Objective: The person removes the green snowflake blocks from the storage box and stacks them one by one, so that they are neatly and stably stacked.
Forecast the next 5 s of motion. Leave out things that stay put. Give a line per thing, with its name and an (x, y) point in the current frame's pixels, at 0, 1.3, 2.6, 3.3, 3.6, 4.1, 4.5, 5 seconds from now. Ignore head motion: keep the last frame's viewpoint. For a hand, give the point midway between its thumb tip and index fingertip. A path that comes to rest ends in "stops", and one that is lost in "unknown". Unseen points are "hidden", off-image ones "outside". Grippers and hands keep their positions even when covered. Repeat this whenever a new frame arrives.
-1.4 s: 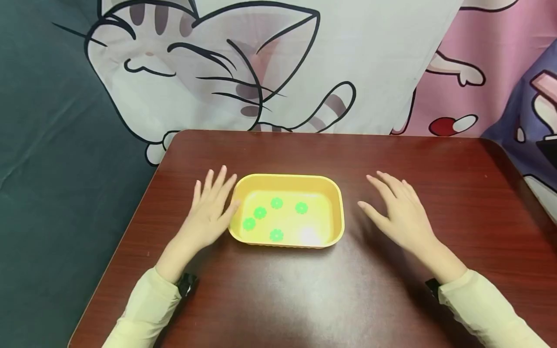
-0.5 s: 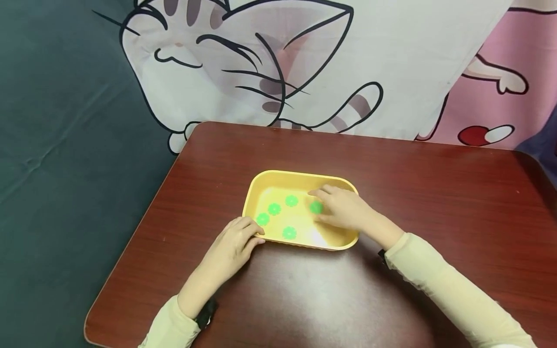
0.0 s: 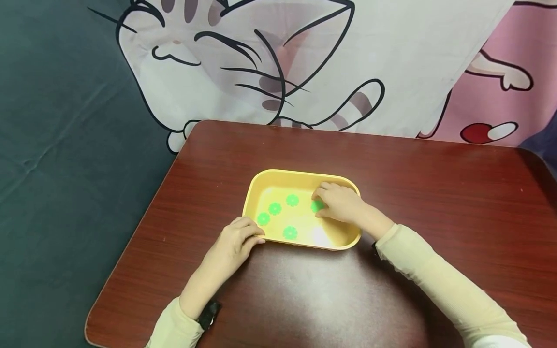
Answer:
green snowflake block: (318, 207) (314, 207) (378, 197) (380, 221) (379, 224) stops
right hand: (313, 209) (310, 211) (376, 200) (379, 224) (376, 226) (376, 227) (376, 227) (378, 214)

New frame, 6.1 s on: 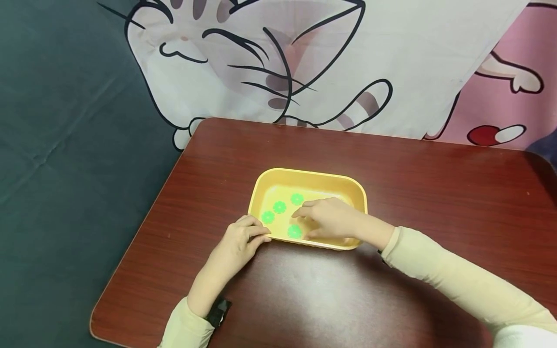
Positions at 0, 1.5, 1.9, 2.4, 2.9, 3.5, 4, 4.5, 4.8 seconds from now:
green snowflake block: (295, 232) (294, 231) (294, 232) (293, 232) (311, 213) (367, 208) (386, 218) (386, 225) (385, 225)
right hand: (298, 230) (290, 236) (288, 237) (288, 237) (309, 216) (368, 213) (388, 222) (386, 228) (385, 228)

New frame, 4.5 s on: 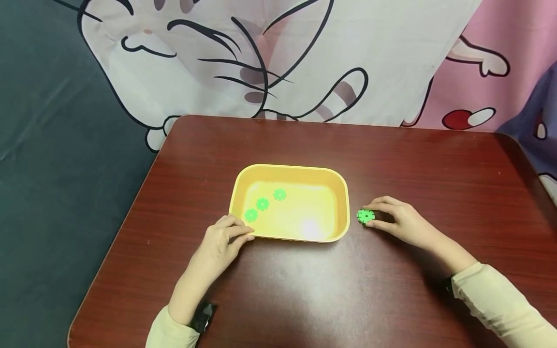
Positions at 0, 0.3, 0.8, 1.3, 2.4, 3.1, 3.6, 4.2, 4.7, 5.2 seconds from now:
right hand: (367, 218) (366, 219) (365, 218) (364, 217) (357, 197) (295, 186) (272, 198) stops

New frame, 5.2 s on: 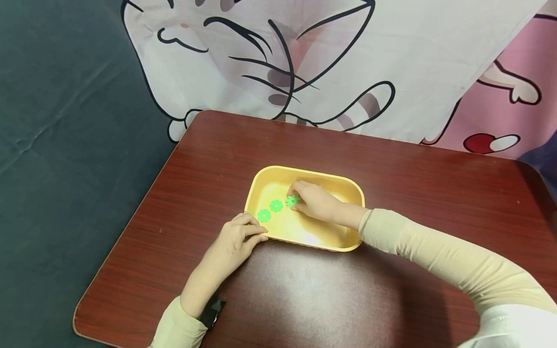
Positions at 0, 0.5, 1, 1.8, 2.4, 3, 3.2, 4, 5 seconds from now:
green snowflake block: (292, 201) (297, 203) (326, 199) (385, 223) (383, 226) stops
right hand: (289, 203) (294, 207) (327, 202) (386, 227) (382, 228) (382, 229) (379, 228) (377, 230) (381, 217)

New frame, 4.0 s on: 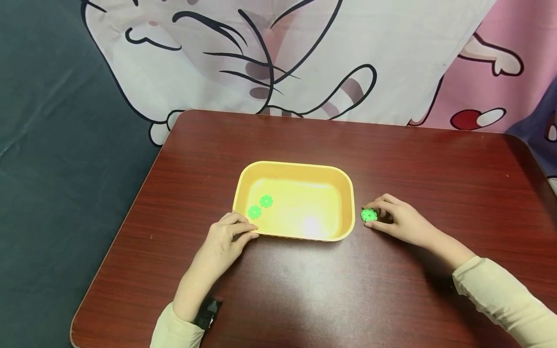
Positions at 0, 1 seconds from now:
right hand: (367, 218) (369, 205)

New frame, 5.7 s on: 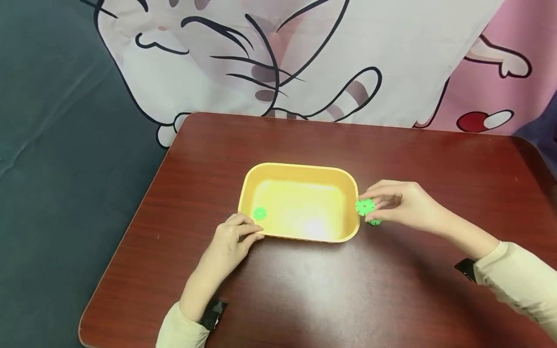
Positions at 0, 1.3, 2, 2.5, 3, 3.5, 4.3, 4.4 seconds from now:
green snowflake block: (366, 207) (374, 215) stops
right hand: (365, 211) (374, 218) (373, 218) (372, 219) (372, 219) (375, 219) (347, 191) (332, 190)

